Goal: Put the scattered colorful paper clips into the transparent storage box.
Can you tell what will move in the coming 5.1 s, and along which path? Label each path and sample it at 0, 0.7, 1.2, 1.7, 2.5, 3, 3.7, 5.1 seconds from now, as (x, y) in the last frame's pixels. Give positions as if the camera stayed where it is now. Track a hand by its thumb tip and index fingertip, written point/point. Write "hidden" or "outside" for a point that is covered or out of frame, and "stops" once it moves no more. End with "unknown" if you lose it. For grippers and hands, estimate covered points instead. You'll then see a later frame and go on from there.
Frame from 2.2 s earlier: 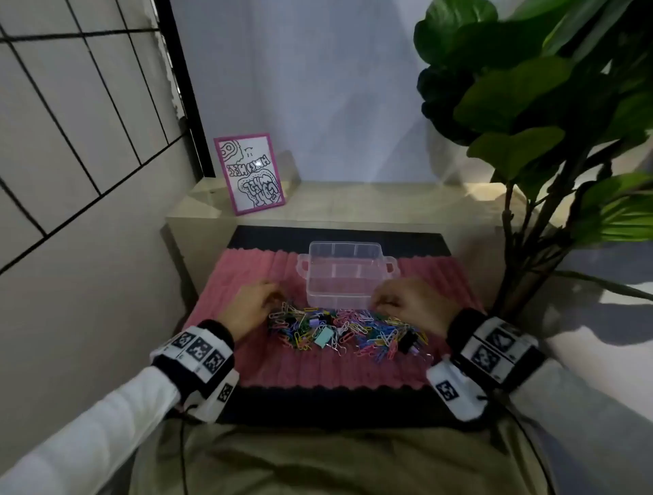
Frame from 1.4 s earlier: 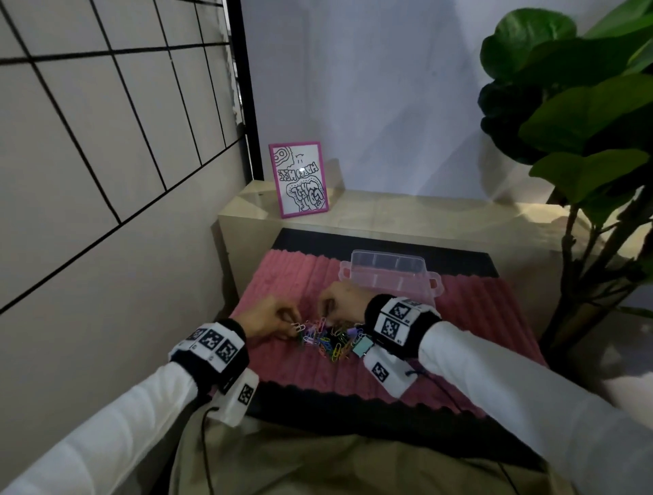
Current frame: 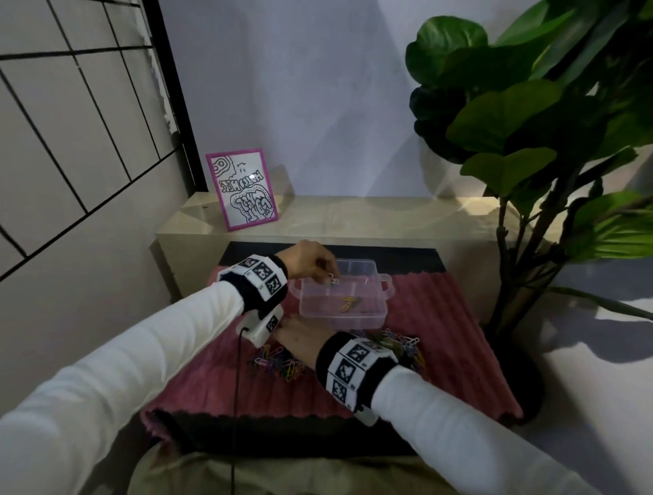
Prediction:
white paper clip: (335, 281) (329, 308) (329, 308) (329, 308) hidden hidden hidden hidden
left hand: (327, 281)/(335, 276) (239, 343)/(251, 336) (285, 337)/(292, 325) (262, 320)/(266, 317) (311, 283)/(327, 284) (252, 360)/(256, 342) (242, 367)/(252, 342) (247, 311)/(259, 307)
right hand: (290, 339)/(275, 336) (331, 289)/(324, 285) (351, 278)/(336, 281) (296, 325)/(288, 331) (359, 323)/(357, 319) (351, 279)/(348, 276) (289, 330)/(278, 332) (349, 282)/(349, 279)

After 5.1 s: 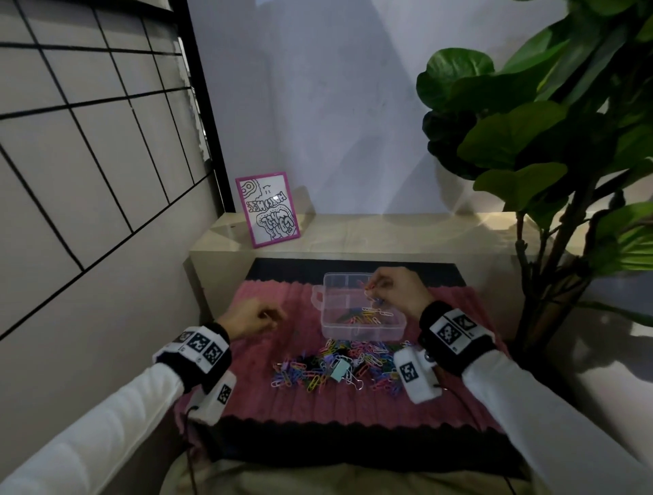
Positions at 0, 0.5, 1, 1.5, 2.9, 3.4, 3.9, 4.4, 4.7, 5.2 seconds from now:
blue paper clip: hidden hidden hidden hidden hidden hidden (286, 366) (272, 348) (289, 329) hidden
left hand: (272, 321)/(283, 317) (296, 338)/(296, 332) (287, 396)/(287, 391) (257, 363)/(259, 358) (300, 305)/(315, 304) (245, 361)/(260, 346) (280, 369)/(281, 358) (267, 350)/(274, 344) (281, 328)/(286, 324) (329, 308)/(347, 300)
right hand: (368, 294)/(368, 290) (350, 324)/(345, 325) (314, 339)/(306, 342) (295, 384)/(290, 360) (388, 304)/(386, 300) (371, 308)/(364, 303) (303, 366)/(294, 366) (287, 359)/(280, 350) (316, 347)/(313, 341) (384, 306)/(382, 298)

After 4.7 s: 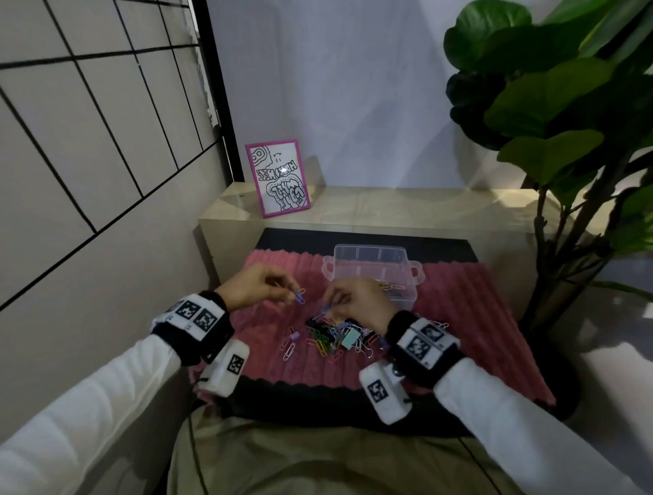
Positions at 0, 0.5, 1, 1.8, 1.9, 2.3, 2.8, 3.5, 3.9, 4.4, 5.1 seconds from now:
pale pink paper clip: (289, 351) (289, 351) (289, 351) (277, 298) (275, 291) (339, 258) hidden hidden hidden hidden hidden
yellow paper clip: hidden hidden hidden hidden (315, 334) (389, 280) (400, 263) hidden hidden hidden hidden
small bunch of yellow paper clips: hidden hidden hidden hidden hidden hidden hidden hidden hidden (339, 298) (397, 277)
left hand: (292, 296)/(297, 292) (340, 278)/(358, 272) (283, 337)/(285, 329) (277, 322)/(281, 317) (280, 303)/(285, 299) (341, 268)/(349, 262) (340, 267)/(355, 265) (325, 311)/(329, 305) (324, 329)/(326, 319) (304, 307)/(309, 305) (338, 277)/(354, 274)
right hand: (327, 316)/(324, 309) (396, 278)/(395, 271) (391, 270)/(379, 277) (310, 332)/(302, 334) (318, 332)/(313, 337) (380, 292)/(382, 285) (396, 273)/(396, 268) (360, 284)/(352, 283) (342, 312)/(334, 316) (340, 305)/(339, 300) (399, 284)/(398, 280)

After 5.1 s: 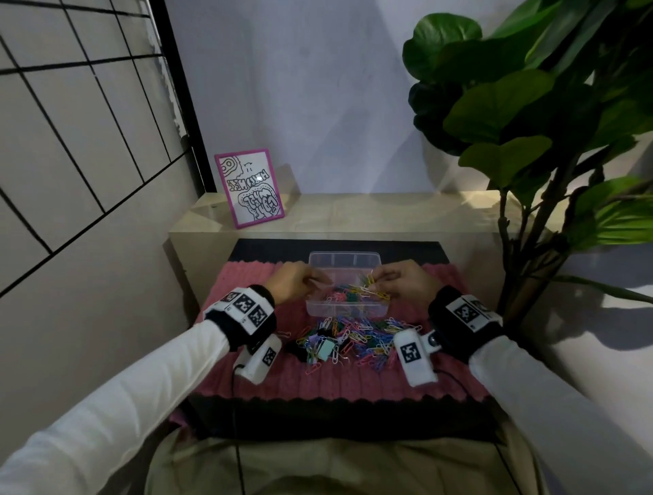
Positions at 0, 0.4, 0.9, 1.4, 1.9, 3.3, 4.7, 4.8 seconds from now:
small bunch of yellow paper clips: (369, 283) (346, 272) hidden hidden hidden hidden hidden hidden
green paper clip: hidden hidden hidden (284, 326) (299, 288) hidden hidden hidden
left hand: (312, 286)/(327, 282) (277, 314)/(286, 316) (307, 351)/(313, 330) (279, 330)/(281, 325) (299, 299)/(298, 295) (281, 344)/(297, 334) (308, 346)/(311, 345) (307, 342)/(307, 340)
right hand: (372, 289)/(370, 286) (350, 278)/(345, 274) (337, 295)/(330, 294) (322, 315)/(317, 321) (349, 312)/(345, 309) (325, 314)/(317, 316) (352, 273)/(347, 271) (352, 275)/(343, 275)

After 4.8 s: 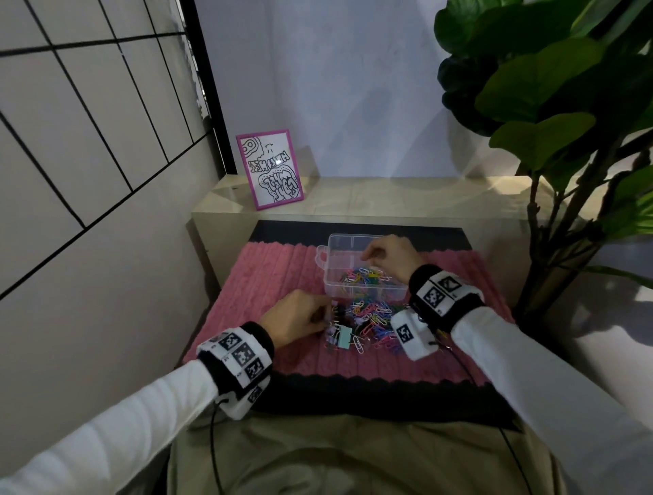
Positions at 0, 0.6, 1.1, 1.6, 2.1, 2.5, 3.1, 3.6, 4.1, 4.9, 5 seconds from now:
yellow-green paper clips: hidden (303, 286) (333, 241) hidden hidden hidden hidden hidden hidden hidden hidden
white paper clip: hidden hidden hidden hidden hidden hidden (355, 288) (368, 244) hidden hidden hidden
black binder clip: hidden hidden hidden hidden hidden hidden hidden (331, 306) (309, 302) hidden hidden
left hand: (326, 321)/(326, 320) (298, 283)/(309, 275) (324, 241)/(337, 231) (335, 250)/(355, 244) (315, 310)/(320, 305) (310, 320)/(314, 313) (328, 321)/(339, 308) (318, 311)/(322, 303) (293, 294)/(298, 280) (325, 316)/(330, 306) (318, 311)/(322, 301)
right hand: (372, 257)/(363, 257) (336, 304)/(329, 302) (343, 310)/(337, 313) (359, 288)/(350, 289) (362, 295)/(352, 297) (361, 303)/(358, 300) (361, 291)/(358, 284) (376, 247)/(370, 244) (358, 302)/(347, 304) (358, 291)/(356, 281) (356, 297)/(355, 287)

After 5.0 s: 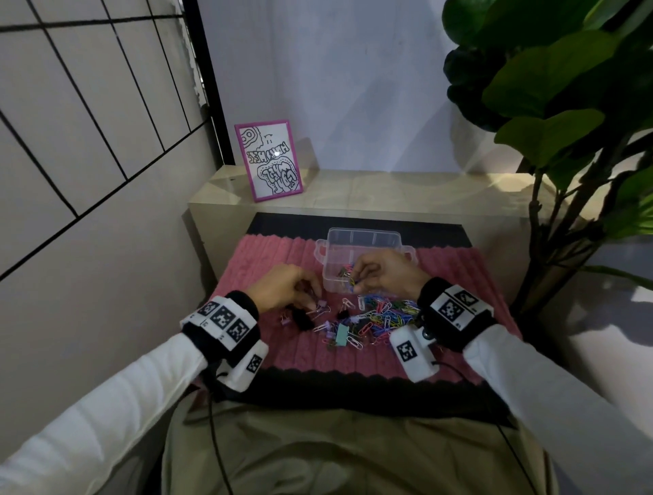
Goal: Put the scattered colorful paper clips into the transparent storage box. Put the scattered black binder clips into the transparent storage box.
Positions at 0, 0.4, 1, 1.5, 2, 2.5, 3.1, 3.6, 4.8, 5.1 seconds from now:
small bunch of colored paper clips: (353, 281) (364, 254) (364, 255) hidden hidden hidden hidden hidden hidden hidden
left hand: (316, 306)/(321, 296) (322, 305)/(328, 299) (303, 313)/(301, 304) (287, 299)/(288, 297) (328, 316)/(334, 308) (321, 294)/(325, 294) (330, 256)/(348, 243) (300, 300)/(306, 295) (312, 330)/(313, 316) (323, 319)/(329, 315)
right hand: (355, 292)/(354, 282) (366, 261)/(365, 253) (369, 260)/(367, 253) (373, 258)/(366, 254) (361, 289)/(354, 293) (361, 318)/(359, 310) (378, 284)/(376, 279) (368, 262)/(360, 252) (305, 286)/(309, 274) (344, 324)/(337, 315)

